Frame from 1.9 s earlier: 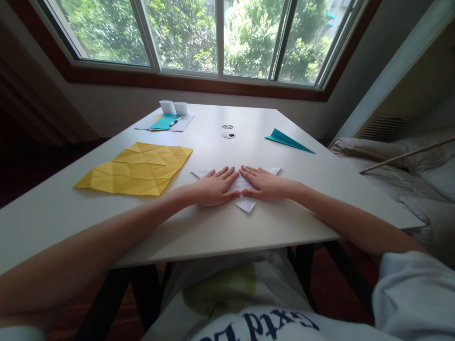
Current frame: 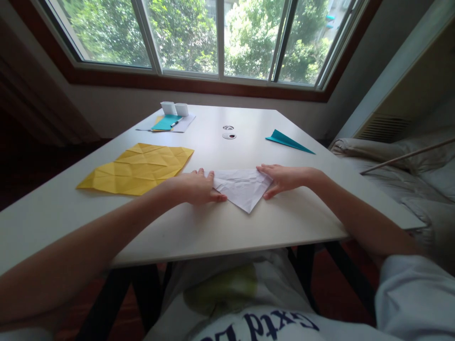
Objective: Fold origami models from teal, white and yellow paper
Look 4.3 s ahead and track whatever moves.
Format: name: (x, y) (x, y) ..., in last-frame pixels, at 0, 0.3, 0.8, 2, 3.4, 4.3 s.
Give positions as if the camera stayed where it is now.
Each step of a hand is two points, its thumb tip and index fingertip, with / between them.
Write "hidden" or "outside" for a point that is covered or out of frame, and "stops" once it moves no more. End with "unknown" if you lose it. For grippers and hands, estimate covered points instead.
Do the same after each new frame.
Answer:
white origami paper: (241, 186) (240, 184) (239, 174) (236, 184) stops
left hand: (228, 197)/(212, 174) (220, 196)/(213, 173) (214, 175)/(206, 154) (222, 183)/(215, 169) (218, 175)/(213, 168) (218, 175)/(215, 165)
right hand: (265, 199)/(255, 169) (264, 191)/(252, 172) (259, 165)/(255, 149) (257, 178)/(256, 178) (262, 172)/(261, 167) (261, 172)/(260, 167)

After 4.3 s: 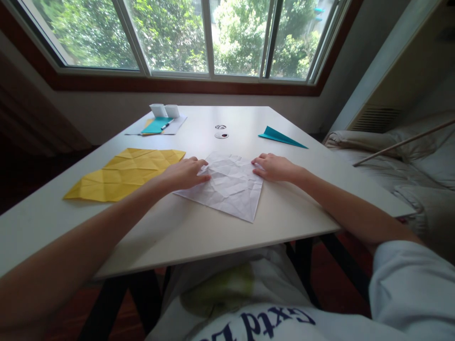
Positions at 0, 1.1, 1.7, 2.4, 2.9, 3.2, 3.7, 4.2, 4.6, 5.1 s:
white origami paper: (227, 184) (225, 181) (225, 175) (229, 176) (230, 174) (232, 172) (233, 178) (235, 185) (235, 185) (231, 183)
left hand: (210, 176)/(207, 166) (204, 168)/(197, 154) (203, 169)/(201, 146) (197, 177)/(202, 171) (190, 178)/(194, 176) (185, 176)/(187, 175) (184, 177)/(188, 176) (185, 178)/(193, 178) (185, 178)/(192, 178) (182, 173)/(191, 173)
right hand: (254, 170)/(252, 165) (254, 170)/(252, 165) (254, 171)/(250, 154) (260, 170)/(256, 162) (264, 170)/(262, 167) (268, 167)/(263, 166) (271, 167)/(267, 167) (270, 168)/(264, 169) (271, 168)/(265, 170) (267, 165)/(263, 167)

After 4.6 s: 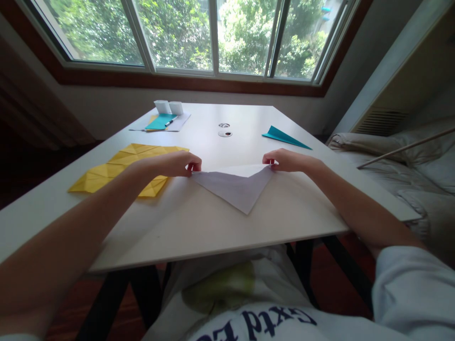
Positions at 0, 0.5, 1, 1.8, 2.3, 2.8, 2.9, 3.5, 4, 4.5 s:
left hand: (189, 175)/(195, 175) (186, 169)/(195, 170) (188, 169)/(193, 171) (195, 172)/(191, 176) (229, 183)/(235, 178) (229, 187)/(231, 177) (228, 187)/(229, 177) (209, 182)/(196, 179) (206, 180)/(194, 179) (198, 180)/(193, 180)
right hand: (275, 168)/(268, 169) (271, 164)/(267, 166) (272, 167)/(265, 169) (268, 169)/(263, 171) (245, 181)/(238, 172) (240, 189)/(234, 170) (241, 189)/(237, 169) (263, 186)/(265, 171) (264, 180)/(269, 170) (262, 170)/(265, 170)

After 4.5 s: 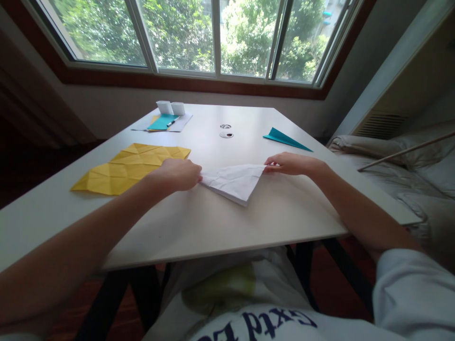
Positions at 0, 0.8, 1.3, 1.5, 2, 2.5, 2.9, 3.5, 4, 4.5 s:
white origami paper: (237, 181) (237, 181) (236, 182) (237, 173) (237, 166) (237, 163) (234, 161) (234, 160) (236, 168) (236, 197)
left hand: (200, 180)/(195, 180) (195, 183)/(196, 180) (198, 174)/(195, 177) (207, 168)/(199, 174) (208, 155)/(206, 157) (214, 158)/(212, 146) (214, 164)/(217, 155) (213, 157)/(215, 147) (217, 159)/(218, 151) (215, 168)/(223, 161)
right hand: (264, 171)/(266, 171) (267, 175)/(263, 169) (267, 171)/(264, 170) (262, 163)/(269, 169) (260, 153)/(265, 162) (264, 148)/(263, 155) (262, 154)/(261, 141) (259, 155)/(254, 149) (264, 142)/(258, 142) (270, 150)/(263, 152)

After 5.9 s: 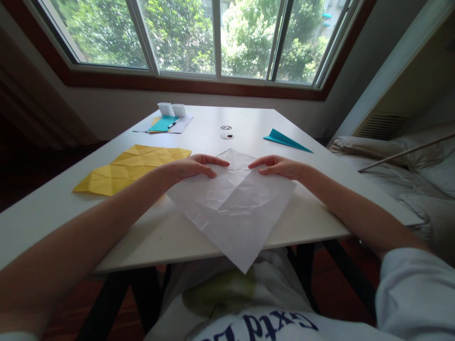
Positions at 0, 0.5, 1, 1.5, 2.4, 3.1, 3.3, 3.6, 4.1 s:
white origami paper: (233, 202) (247, 176) (236, 172) (235, 169) (236, 170) (237, 168) (235, 170) (235, 172) (240, 170)
left hand: (215, 177)/(228, 164) (212, 157)/(215, 149) (220, 166)/(221, 154) (218, 155)/(217, 146) (223, 155)/(221, 153) (227, 153)/(228, 153) unknown
right hand: (260, 172)/(249, 168) (267, 156)/(262, 151) (258, 160)/(253, 152) (259, 155)/(255, 149) (254, 157)/(253, 155) (253, 158)/(253, 162) (253, 158)/(254, 163) (252, 160)/(253, 165) (251, 160)/(257, 163)

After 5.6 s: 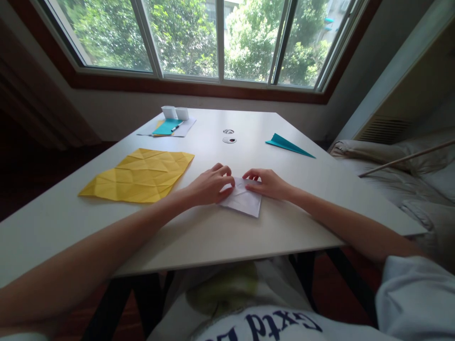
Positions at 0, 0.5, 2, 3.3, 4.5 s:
white origami paper: (243, 197) (245, 197) (236, 193) (243, 183) (244, 187)
left hand: (232, 190)/(235, 188) (237, 194)/(241, 182) (228, 206)/(229, 175) (225, 202)/(229, 186) (240, 215)/(249, 193)
right hand: (247, 186)/(243, 181) (248, 187)/(242, 185) (247, 213)/(239, 181) (250, 191)/(248, 188) (250, 190)/(243, 177)

